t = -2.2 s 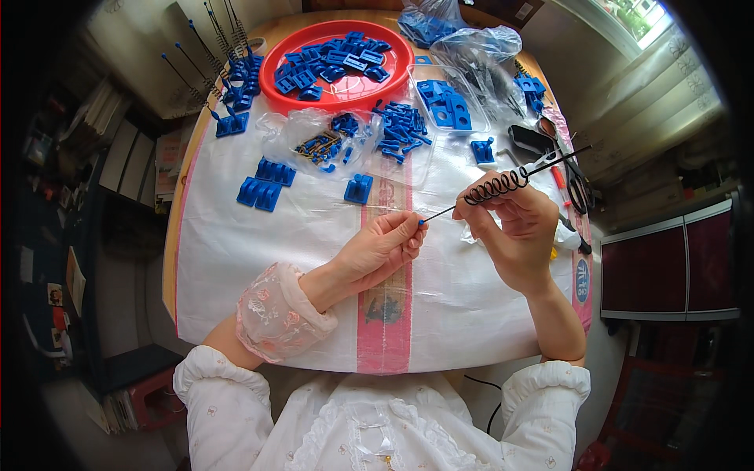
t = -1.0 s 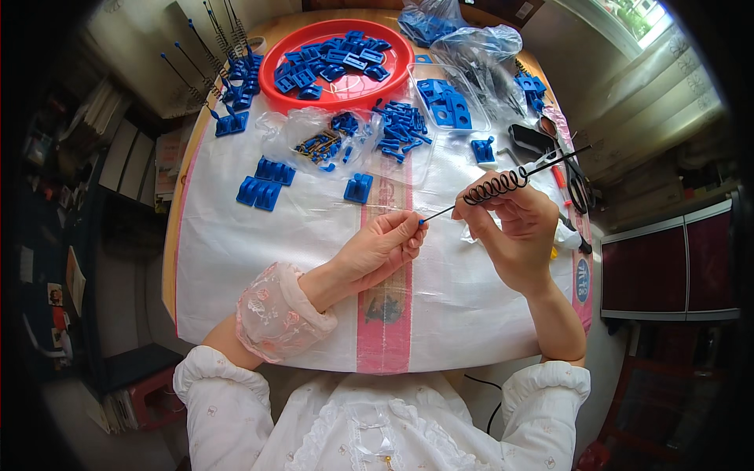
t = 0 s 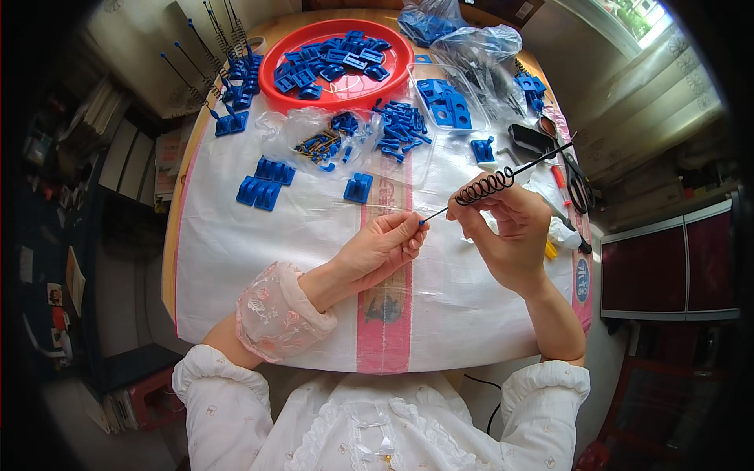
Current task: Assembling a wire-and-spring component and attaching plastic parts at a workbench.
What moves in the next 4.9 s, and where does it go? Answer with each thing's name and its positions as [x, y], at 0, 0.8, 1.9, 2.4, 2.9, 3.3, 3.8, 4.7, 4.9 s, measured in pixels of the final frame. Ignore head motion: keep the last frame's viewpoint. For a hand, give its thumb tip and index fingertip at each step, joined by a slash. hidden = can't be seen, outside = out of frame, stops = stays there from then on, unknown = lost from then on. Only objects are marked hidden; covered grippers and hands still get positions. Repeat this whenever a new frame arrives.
black coiled wire with blue tip: [485, 187] [459, 178] [464, 171] [462, 170] [461, 171] [461, 170] [461, 171] [457, 174] [450, 175]
right hand: [456, 211]/[455, 200] [449, 196]/[454, 192] [445, 192]/[445, 190] stops

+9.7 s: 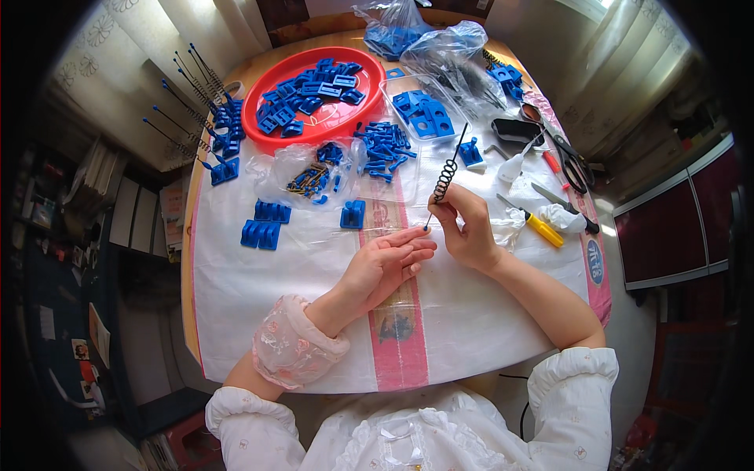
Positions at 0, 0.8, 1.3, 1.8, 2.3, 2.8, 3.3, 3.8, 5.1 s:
black coiled wire with blue tip: [445, 180] [443, 178] [445, 177] [444, 176] [443, 179] [452, 184] [455, 186] [452, 158] [468, 159]
right hand: [436, 207]/[435, 202] [436, 207]/[435, 202] [436, 206]/[435, 202] [435, 205]/[435, 202] [435, 207]/[435, 204] [438, 208]/[442, 206] [438, 207]/[445, 208] [437, 194]/[448, 196] [448, 194]/[450, 195]

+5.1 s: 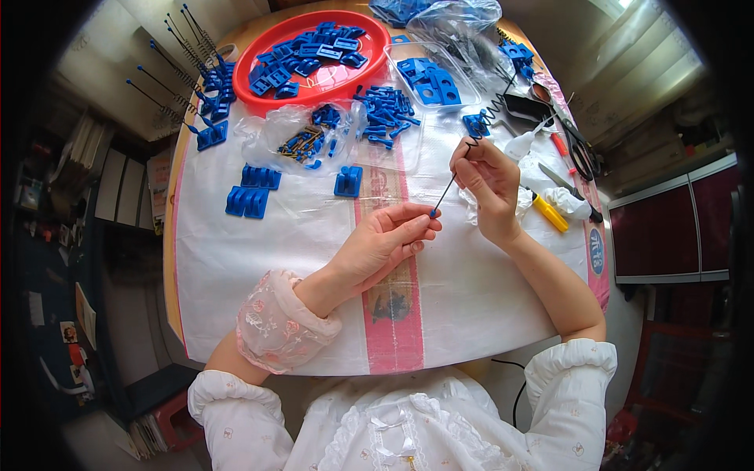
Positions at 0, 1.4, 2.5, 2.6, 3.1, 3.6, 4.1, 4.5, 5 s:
black coiled wire with blue tip: [479, 130] [468, 191] [460, 177] [460, 177] [458, 179] stops
right hand: [456, 165]/[457, 166] [443, 202]/[453, 200] stops

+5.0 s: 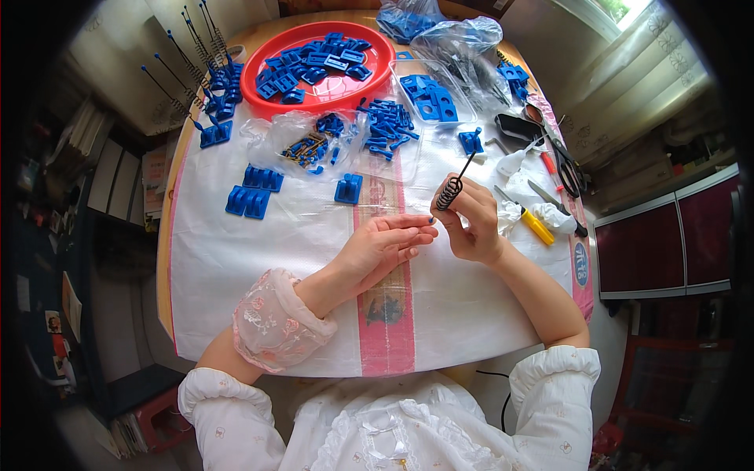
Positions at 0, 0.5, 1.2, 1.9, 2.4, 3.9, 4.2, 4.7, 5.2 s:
black coiled wire with blue tip: [449, 193] [451, 142] [429, 192] [423, 204] [423, 204] [436, 197] [441, 200] [443, 199] hidden
crumpled white tissue wad: [554, 219] [554, 219] [554, 219] [554, 219] [555, 219] [449, 240] [443, 239] stops
left hand: [416, 228]/[429, 221] [405, 218]/[407, 197] [421, 220]/[425, 205] [417, 223]/[421, 216] [420, 224]/[423, 213] stops
right hand: [436, 208]/[446, 210] [436, 185]/[438, 181] [431, 222]/[430, 217] [577, 203]/[576, 198] [562, 225]/[564, 217] [440, 237]/[438, 229] stops

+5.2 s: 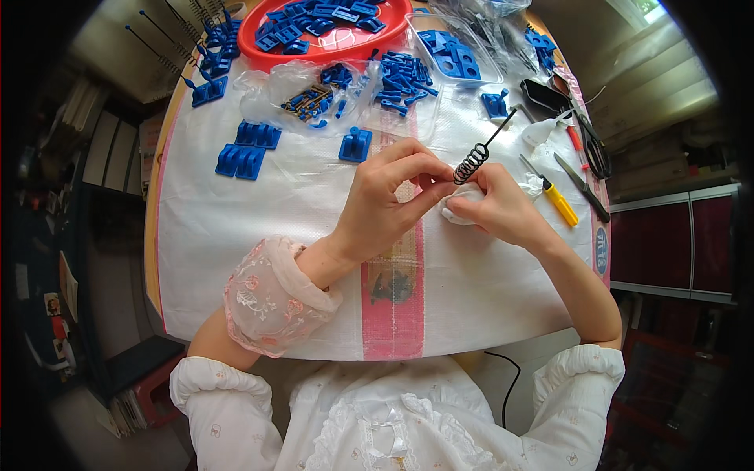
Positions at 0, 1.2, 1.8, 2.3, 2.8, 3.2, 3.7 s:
crumpled white tissue wad: [462, 206] [463, 200] [460, 201] [467, 202] [461, 207] [493, 198] [492, 209]
right hand: [454, 204]/[454, 201] [451, 190]/[453, 191] [446, 193]/[448, 190] [453, 191]/[457, 193] [447, 201]/[451, 202] [487, 194]/[482, 179] [488, 205]/[489, 190]

